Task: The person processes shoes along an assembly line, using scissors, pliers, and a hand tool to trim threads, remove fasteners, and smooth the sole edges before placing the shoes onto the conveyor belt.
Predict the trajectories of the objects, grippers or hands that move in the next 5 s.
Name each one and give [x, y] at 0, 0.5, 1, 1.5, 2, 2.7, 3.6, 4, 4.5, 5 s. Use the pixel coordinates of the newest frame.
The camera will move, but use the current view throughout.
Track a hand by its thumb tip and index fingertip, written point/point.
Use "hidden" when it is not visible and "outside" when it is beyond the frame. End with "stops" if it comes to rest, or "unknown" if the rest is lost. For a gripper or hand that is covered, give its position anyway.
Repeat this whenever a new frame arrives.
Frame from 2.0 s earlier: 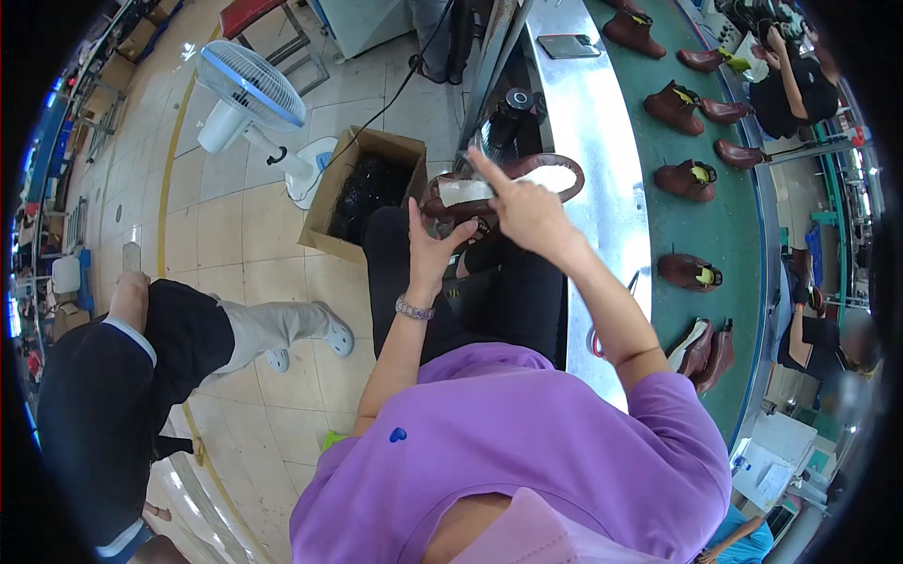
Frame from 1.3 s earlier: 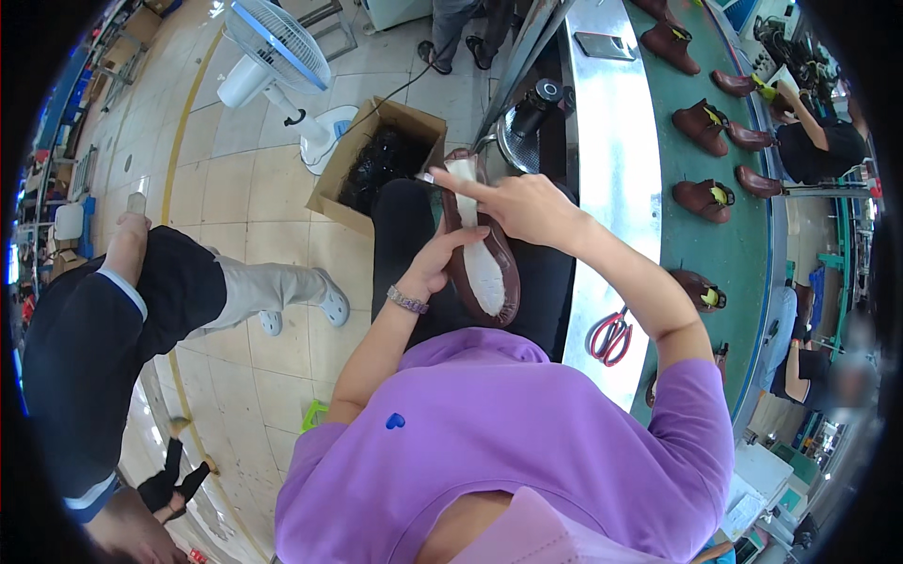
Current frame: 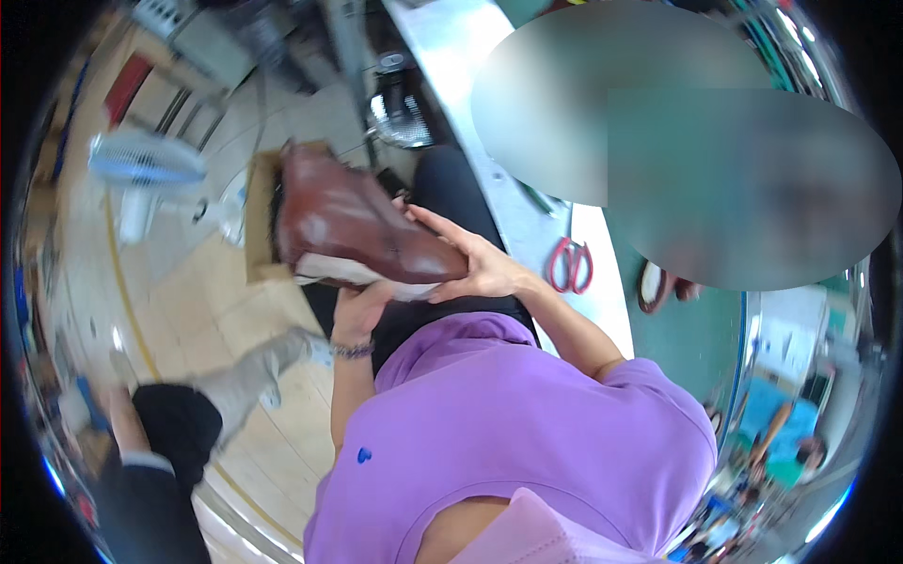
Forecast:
brown leather ankle boot: [361, 228] [637, 147] stops
brown leather ankle boot: [649, 184] [649, 184] [642, 188] [566, 200] [406, 233] [340, 254] [383, 242] [386, 237] stops
green-handled lasting pliers: [533, 195] [533, 195] [533, 195] [533, 195] [533, 195] [533, 195] [520, 163] [437, 164] [374, 183] [387, 187]
black zip tie: hidden hidden hidden hidden [383, 309] [322, 286] [353, 204] [359, 198] [363, 195] [370, 194]
left hand: [387, 290]/[372, 239] [421, 264]/[404, 199] [442, 257]/[441, 216] [502, 270]/[487, 180] [430, 284]/[383, 213] [349, 276]/[311, 244] [338, 181]/[329, 162] [332, 175]/[334, 156] [338, 170]/[345, 153] [341, 171]/[346, 155]
right hand: [436, 299]/[417, 206] [638, 169]/[656, 164] [643, 186]/[650, 186] [659, 165]/[646, 155] [388, 161]/[401, 178] [407, 327]/[383, 241] [529, 183]/[542, 160] [455, 179]/[444, 173] [396, 188]/[389, 172] [408, 195]/[397, 177]

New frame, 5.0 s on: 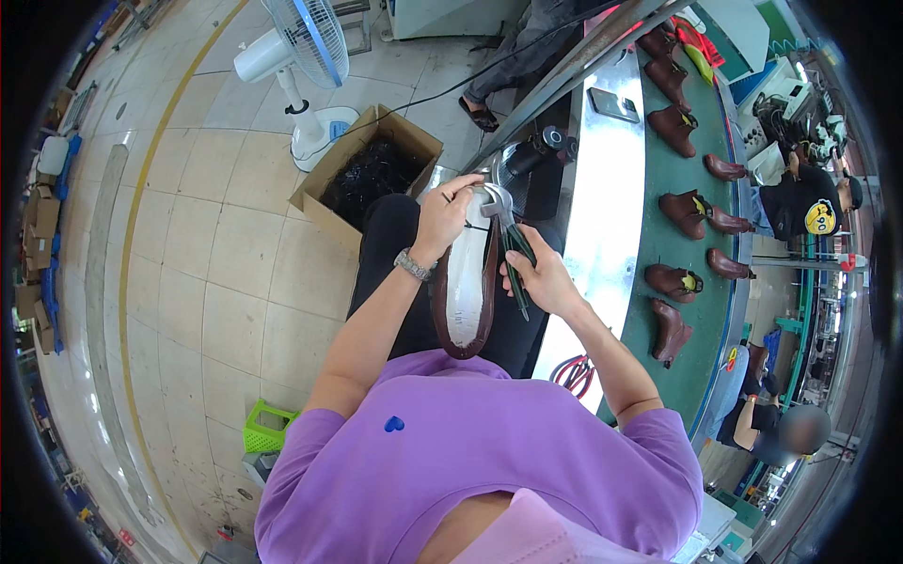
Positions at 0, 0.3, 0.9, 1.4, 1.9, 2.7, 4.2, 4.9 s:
brown leather ankle boot: [464, 268] [469, 269] [474, 269] [475, 265] [464, 265] [437, 263] [445, 261] [425, 251]
green-handled lasting pliers: [509, 240] [512, 239] [533, 219] [505, 181] [489, 183] [590, 272] stops
red-handled scissors: [574, 372] [574, 372] [574, 372] [574, 372] [574, 372] [572, 362] [496, 300] [567, 319]
black zip tie: [473, 227] [472, 228] [479, 226] [472, 222] [467, 219] [449, 215] [455, 211] [435, 193]
left hand: [467, 192]/[477, 183] [469, 186]/[479, 178] [484, 185]/[493, 188] [473, 189]/[485, 178] [472, 202]/[482, 172] [462, 173]/[473, 172] [442, 210]/[440, 184] [430, 205]/[429, 203]
right hand: [510, 254]/[507, 234] [518, 252]/[514, 228] [540, 245]/[533, 207] [526, 214]/[516, 161] [509, 217]/[489, 169] [579, 353]/[587, 353] [493, 285]/[481, 334] [549, 323]/[568, 322]

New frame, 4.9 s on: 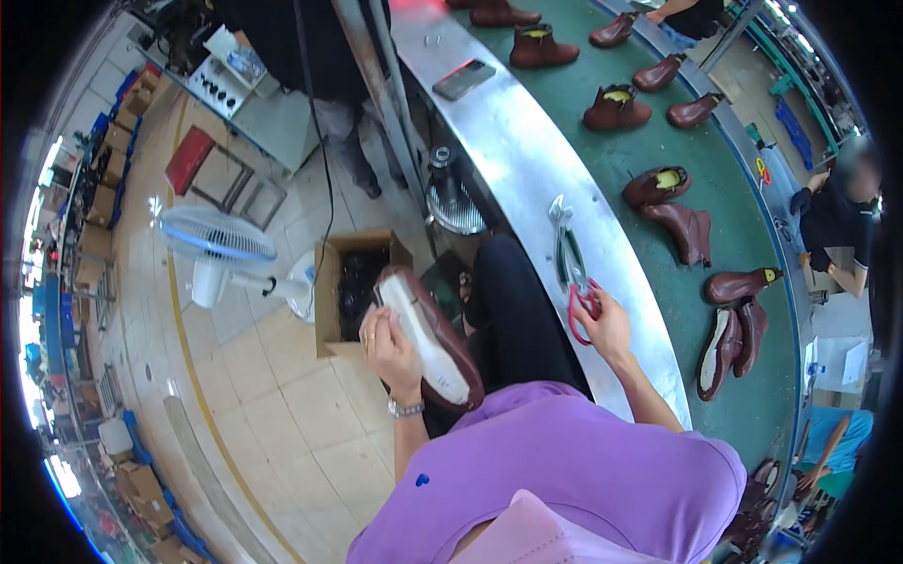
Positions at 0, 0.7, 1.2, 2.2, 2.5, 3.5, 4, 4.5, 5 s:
brown leather ankle boot: [427, 338] [421, 334] [414, 329] [449, 318] [448, 324] [442, 323] [446, 318] [444, 314] [452, 309]
green-handled lasting pliers: [567, 241] [561, 234] [544, 234] [441, 325] [387, 308] [402, 318] [399, 344] [401, 358] [418, 350]
red-handled scissors: [581, 299] [631, 317] stops
black zip tie: [388, 303] [294, 299] hidden hidden hidden hidden hidden hidden hidden
left hand: [391, 316]/[391, 313] [319, 306]/[304, 298] [400, 343]/[401, 352] [407, 315]/[422, 291] [415, 311]/[418, 289] [422, 335]/[419, 307] [436, 342]/[426, 321] [472, 365]/[471, 347] [492, 361]/[487, 347]
right hand: [572, 311]/[590, 295] [559, 243]/[578, 222] [533, 238]/[538, 217] [483, 323]/[439, 315] [448, 300]/[394, 298] [446, 307]/[387, 311] [460, 327]/[393, 333] [474, 339]/[403, 349] [484, 338]/[417, 339]

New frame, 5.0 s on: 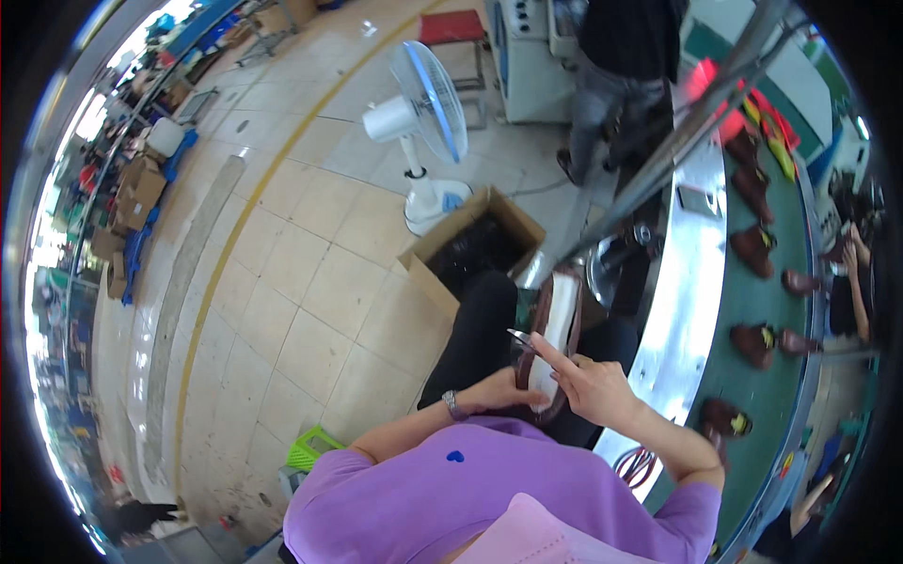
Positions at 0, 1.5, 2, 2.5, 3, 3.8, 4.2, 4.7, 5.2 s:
brown leather ankle boot: [550, 338] [599, 331] [602, 332] [603, 327] [598, 320] [598, 319] [603, 321] [603, 319] [591, 319]
green-handled lasting pliers: [533, 347] [645, 373] [638, 368] [646, 340] [651, 345] [635, 318] [603, 291] [599, 287] [597, 280]
left hand: [546, 401]/[546, 387] [598, 348]/[622, 302] [602, 355]/[627, 319] [596, 349]/[617, 316] [600, 343]/[617, 312] [604, 347]/[614, 326] [579, 325]/[591, 296] [556, 318]/[547, 276] [529, 369]/[522, 333]
right hand: [568, 382]/[537, 338] [634, 371]/[642, 333] [628, 378]/[647, 347] [646, 347]/[664, 310] [647, 346]/[669, 298] [630, 348]/[645, 295] [611, 345]/[624, 292] [597, 332]/[616, 282] [607, 314]/[612, 263]

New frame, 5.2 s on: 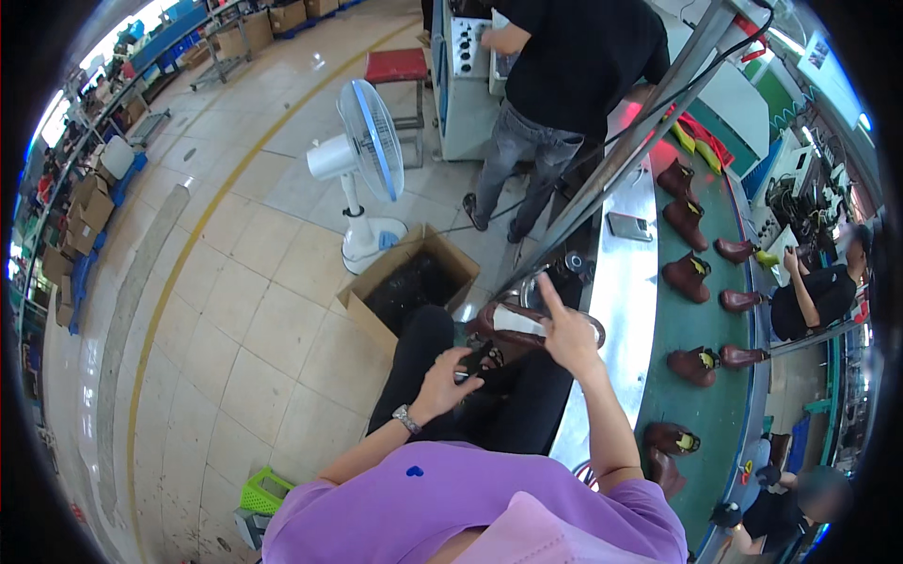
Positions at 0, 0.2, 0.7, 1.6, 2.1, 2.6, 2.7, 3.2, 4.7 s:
brown leather ankle boot: [536, 326] [536, 326] [479, 366] [503, 349] [675, 442] [670, 511] [662, 512] stops
brown leather ankle boot: [672, 439] [672, 439] [672, 439] [672, 439] [672, 439] [672, 439] [672, 439] [677, 434] [466, 372]
green-handled lasting pliers: [536, 290] [572, 279] [573, 389] [597, 409] [597, 409] [597, 409] [597, 409] [597, 409] [601, 395]
left hand: [479, 383]/[468, 350] [497, 383]/[480, 344] [485, 364]/[485, 353] [469, 416]/[474, 373] [502, 400]/[512, 369] [511, 408]/[525, 385] [509, 411]/[524, 388] [524, 416]/[543, 379] [484, 347]/[476, 348]
right hand: [549, 323]/[549, 273] [574, 315]/[576, 268] [562, 405]/[590, 373] [490, 439]/[528, 372] [630, 466]/[660, 469] [651, 496]/[670, 502] [653, 466]/[672, 469] [719, 438]/[711, 443] [603, 398]/[596, 397]

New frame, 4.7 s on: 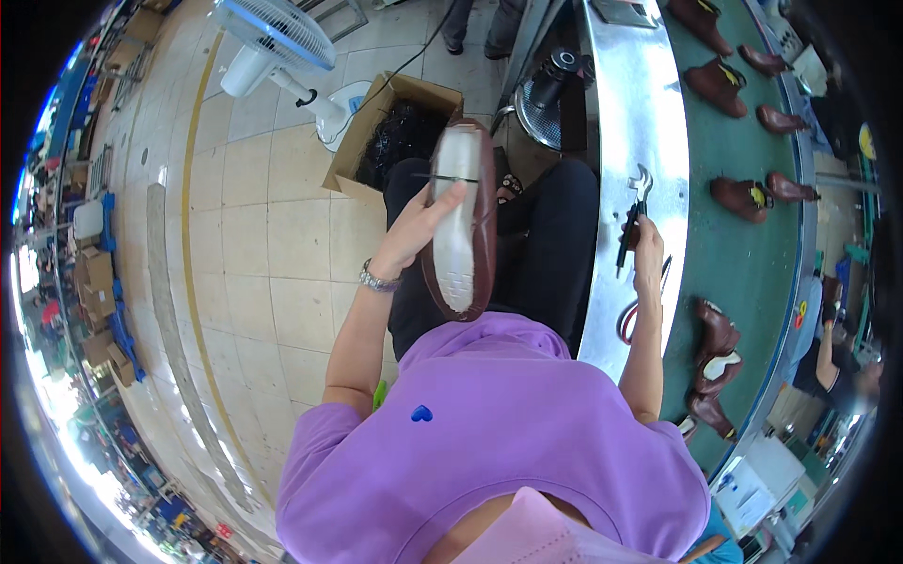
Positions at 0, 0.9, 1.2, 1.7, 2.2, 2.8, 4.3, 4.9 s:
brown leather ankle boot: [460, 219] [494, 223] [494, 224] [497, 220] [501, 217] [491, 212] [489, 212] [480, 209]
green-handled lasting pliers: [634, 214] [517, 172] [519, 177] [529, 158] [504, 101] [557, 132] [632, 206] [632, 206]
red-handled scissors: [632, 316] [632, 316] [632, 316] [632, 316] [632, 316] [632, 316] [520, 241] [607, 241]
black zip tie: [451, 178] [490, 176] [492, 175] [495, 175] [498, 173] [488, 169] [481, 163] [478, 169]
left hand: [462, 186]/[464, 187] [466, 141]/[465, 128] [467, 144]/[472, 127] [471, 154]/[482, 134] [472, 147]/[480, 132] [462, 139]/[453, 125] [461, 158]/[456, 140] [466, 160]/[463, 145]
right hand: [638, 218]/[630, 217] [529, 192]/[523, 167] [531, 198]/[527, 173] [557, 175]/[542, 142] [528, 154]/[517, 92] [571, 177]/[572, 115] [562, 236]/[515, 279] [602, 243]/[594, 256]

